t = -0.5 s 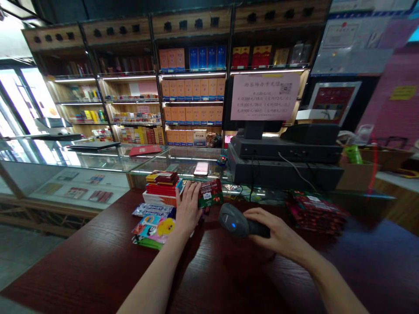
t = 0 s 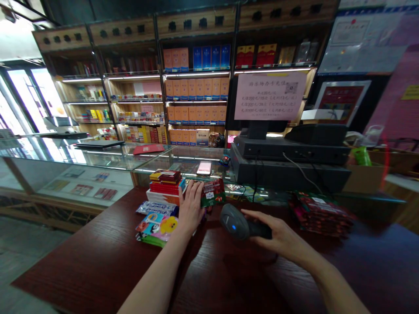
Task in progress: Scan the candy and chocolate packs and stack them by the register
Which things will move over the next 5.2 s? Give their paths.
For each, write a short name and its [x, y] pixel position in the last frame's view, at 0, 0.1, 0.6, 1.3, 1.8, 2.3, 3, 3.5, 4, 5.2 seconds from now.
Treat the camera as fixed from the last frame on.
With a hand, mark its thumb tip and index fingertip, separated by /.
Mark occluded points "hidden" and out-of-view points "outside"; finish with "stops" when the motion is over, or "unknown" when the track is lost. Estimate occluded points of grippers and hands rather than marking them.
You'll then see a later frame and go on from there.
black handheld barcode scanner: [242, 225] [242, 225] [243, 224] [244, 227] [238, 236] stops
green and maroon chocolate pack: [211, 193] [211, 193] [212, 193] [211, 192] [208, 189] [217, 194] [236, 208] [239, 202] [236, 209] [210, 194]
left hand: [199, 205]/[203, 184] [198, 205]/[203, 184] [200, 205]/[202, 184] [200, 206]/[203, 183] [206, 202]/[196, 182] [211, 208]/[204, 184] [224, 215]/[218, 188] [226, 217]/[210, 183] [221, 214]/[220, 186] [200, 206]/[203, 183]
right hand: [252, 237]/[241, 212] [251, 237]/[241, 212] [251, 236]/[242, 210] [252, 238]/[242, 207] [253, 250]/[236, 219] [246, 252]/[234, 220] [257, 217]/[250, 207] [253, 209]/[256, 211] [250, 209]/[252, 211] [254, 255]/[237, 221]

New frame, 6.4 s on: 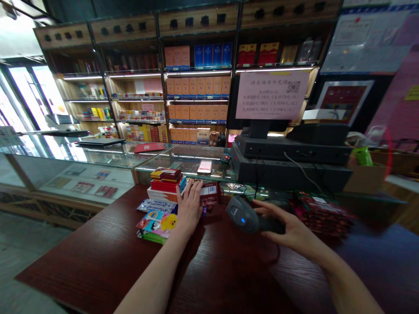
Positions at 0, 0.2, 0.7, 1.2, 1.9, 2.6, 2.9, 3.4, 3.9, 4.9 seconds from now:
black handheld barcode scanner: [251, 219] [250, 218] [250, 220] [235, 241] [243, 242] stops
green and maroon chocolate pack: [208, 194] [207, 194] [208, 193] [208, 193] [221, 197] [237, 206] [234, 204] [232, 201] [232, 201] [271, 198]
left hand: [196, 205]/[203, 182] [196, 205]/[202, 182] [196, 205]/[202, 182] [197, 205]/[203, 183] [207, 205]/[213, 185] [217, 210]/[230, 193] [215, 206]/[224, 190] [215, 205]/[212, 181] [223, 205]/[208, 180] [251, 210]/[259, 185]
right hand: [261, 232]/[252, 202] [261, 232]/[252, 202] [261, 233]/[251, 202] [252, 254]/[233, 217] [247, 220]/[241, 206] [246, 213]/[250, 213] [245, 211]/[249, 211] [243, 209]/[245, 209] [248, 209]/[247, 204] [290, 217]/[285, 192]

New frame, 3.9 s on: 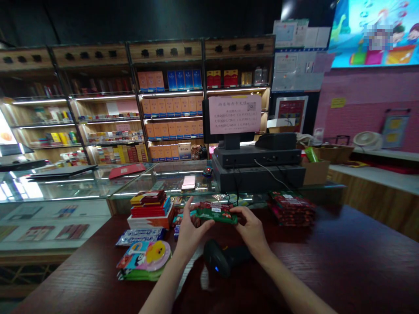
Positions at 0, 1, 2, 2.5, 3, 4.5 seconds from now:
green and maroon chocolate pack: [216, 214] [248, 204] [297, 190] [297, 193] [294, 196] [288, 197]
left hand: [209, 220]/[191, 196] [235, 218]/[237, 194] [285, 202]/[286, 177] [287, 204]/[284, 179] [287, 203]/[278, 181] [253, 206]/[249, 191]
right hand: [232, 218]/[230, 213] [267, 218]/[259, 196] [312, 204]/[296, 186] [309, 207]/[295, 191] [305, 207]/[292, 193] [284, 208]/[271, 194]

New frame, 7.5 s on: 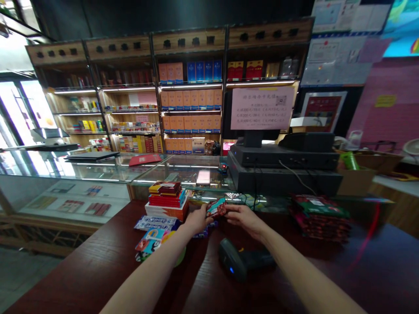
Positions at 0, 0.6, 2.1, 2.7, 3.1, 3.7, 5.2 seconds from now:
black handheld barcode scanner: [241, 261] [241, 261] [241, 261] [241, 261] [241, 261] [241, 261] [238, 247]
teal and maroon chocolate pack: [216, 208] [223, 204] [239, 217] [242, 220] [241, 220] [235, 217] [209, 204]
left hand: [211, 220]/[207, 208] [213, 219]/[214, 204] [223, 214]/[230, 206] [231, 237]/[229, 200] [230, 241]/[226, 200] [223, 230]/[223, 201] [203, 216]/[204, 194]
right hand: [225, 215]/[220, 209] [226, 206]/[224, 198] [256, 213]/[254, 216] [257, 209]/[258, 213] [257, 207]/[257, 211] [253, 209]/[249, 203] [255, 255]/[236, 230]

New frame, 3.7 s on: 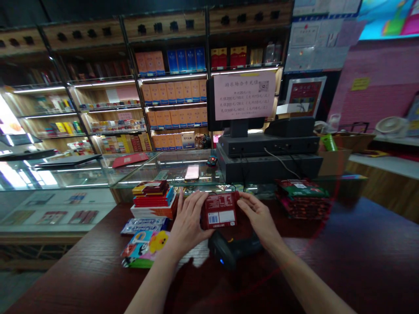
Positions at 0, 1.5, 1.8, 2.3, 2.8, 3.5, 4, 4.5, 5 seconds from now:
black handheld barcode scanner: [231, 250] [229, 237] [229, 230] [229, 228] [233, 229] [228, 247] [227, 250] [230, 246] [230, 246]
teal and maroon chocolate pack: [220, 210] [196, 199] [196, 198] [197, 198] [196, 198] [196, 198] [197, 197] [209, 201] [224, 210]
left hand: [212, 224]/[209, 195] [191, 212]/[190, 190] [192, 211]/[189, 189] [192, 212]/[190, 189] [192, 211]/[190, 190] [193, 210]/[189, 189] [193, 211]/[190, 189] [200, 216]/[200, 191] [211, 223]/[216, 199]
right hand: [238, 200]/[236, 194] [243, 244]/[224, 222] [242, 238]/[226, 211] [239, 238]/[226, 207] [240, 241]/[227, 210] [240, 257]/[218, 226] [243, 268]/[218, 229] [236, 213]/[233, 201] [237, 210]/[237, 201]

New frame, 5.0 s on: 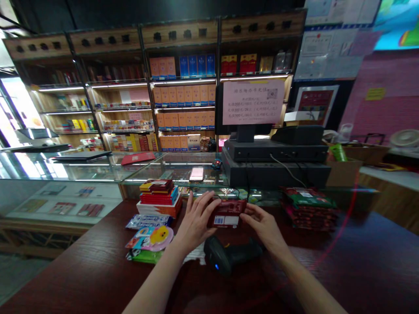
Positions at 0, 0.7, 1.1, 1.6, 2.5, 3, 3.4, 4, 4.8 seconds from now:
teal and maroon chocolate pack: [227, 213] [228, 209] [231, 204] [225, 204] [264, 195] [311, 190] [318, 188] [317, 193] [315, 193]
left hand: [214, 224]/[219, 201] [208, 218]/[217, 194] [214, 218]/[215, 195] [214, 216]/[208, 191] [249, 208]/[263, 191] [292, 202]/[312, 186] [300, 198]/[319, 179] [303, 201]/[314, 179] [300, 203]/[309, 183]
right hand: [240, 214]/[240, 205] [238, 213]/[242, 216] [239, 214]/[241, 208] [238, 218]/[238, 201] [284, 213]/[275, 195] [333, 207]/[321, 190] [340, 203]/[325, 187] [335, 202]/[319, 192] [333, 204]/[318, 194]

